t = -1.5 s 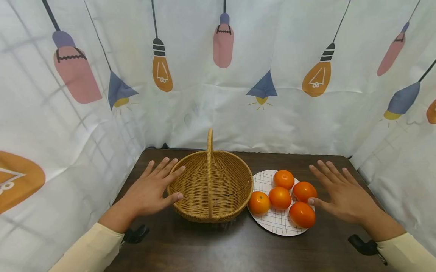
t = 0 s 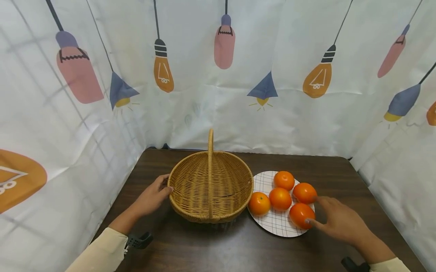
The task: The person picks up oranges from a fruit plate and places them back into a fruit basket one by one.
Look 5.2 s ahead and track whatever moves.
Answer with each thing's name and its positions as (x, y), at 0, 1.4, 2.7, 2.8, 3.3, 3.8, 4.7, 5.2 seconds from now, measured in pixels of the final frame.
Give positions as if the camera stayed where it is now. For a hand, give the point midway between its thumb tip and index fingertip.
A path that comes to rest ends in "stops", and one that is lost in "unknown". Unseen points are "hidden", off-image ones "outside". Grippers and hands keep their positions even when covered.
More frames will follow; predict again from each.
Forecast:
orange: (302, 216) (301, 217) (298, 198) (297, 198) (291, 192) (286, 189) (276, 185) (273, 183)
right hand: (304, 212) (299, 220) (294, 201) (293, 200) (288, 196) (283, 192) (274, 188) (270, 186)

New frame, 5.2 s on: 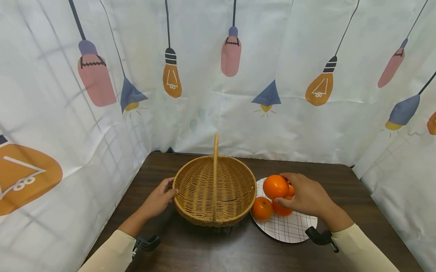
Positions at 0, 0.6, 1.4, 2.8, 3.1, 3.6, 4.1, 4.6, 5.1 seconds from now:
orange: (276, 187) (271, 184) (265, 182) (251, 183) (240, 192) (208, 195) stops
right hand: (273, 190) (268, 187) (261, 185) (247, 185) (245, 186) (251, 188) (259, 190) (270, 192) (282, 194)

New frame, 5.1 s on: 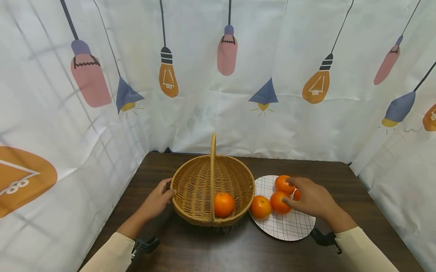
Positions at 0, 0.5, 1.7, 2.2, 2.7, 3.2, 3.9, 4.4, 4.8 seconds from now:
right hand: (280, 193) (290, 194) (303, 198) (304, 199) (303, 199) (302, 199) (302, 200) (304, 198) (302, 195)

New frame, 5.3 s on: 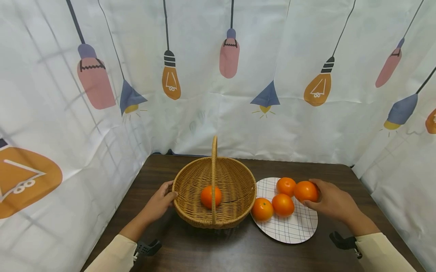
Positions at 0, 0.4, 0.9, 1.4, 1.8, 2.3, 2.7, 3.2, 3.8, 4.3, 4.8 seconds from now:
orange: (306, 192) (303, 190) (298, 188) (290, 184) (284, 182) (278, 181) (275, 179) (272, 178) (267, 178) (262, 178) (257, 178)
right hand: (301, 193) (298, 191) (293, 189) (287, 185) (281, 184) (275, 182) (271, 180) (267, 179) (263, 179) (257, 178) (253, 179)

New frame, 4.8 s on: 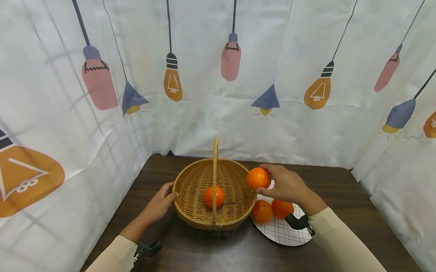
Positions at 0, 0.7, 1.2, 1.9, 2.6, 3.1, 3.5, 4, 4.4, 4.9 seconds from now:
orange: (258, 179) (252, 180) (229, 204) stops
right hand: (253, 180) (247, 181) (246, 182) (256, 186) (267, 192) (273, 195) (278, 200) (280, 204) (280, 207) (280, 209)

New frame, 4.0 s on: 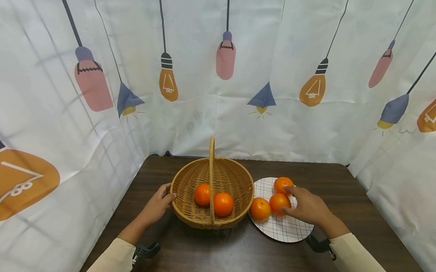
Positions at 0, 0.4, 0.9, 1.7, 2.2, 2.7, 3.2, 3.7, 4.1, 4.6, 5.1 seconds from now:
orange: (280, 204) (280, 204) (280, 204) (280, 204) (281, 204) (282, 204) (283, 200) (281, 194) (278, 189) (276, 186) (272, 183)
right hand: (277, 201) (277, 205) (277, 206) (276, 206) (277, 207) (278, 207) (279, 202) (277, 197) (275, 192) (272, 188) (269, 185)

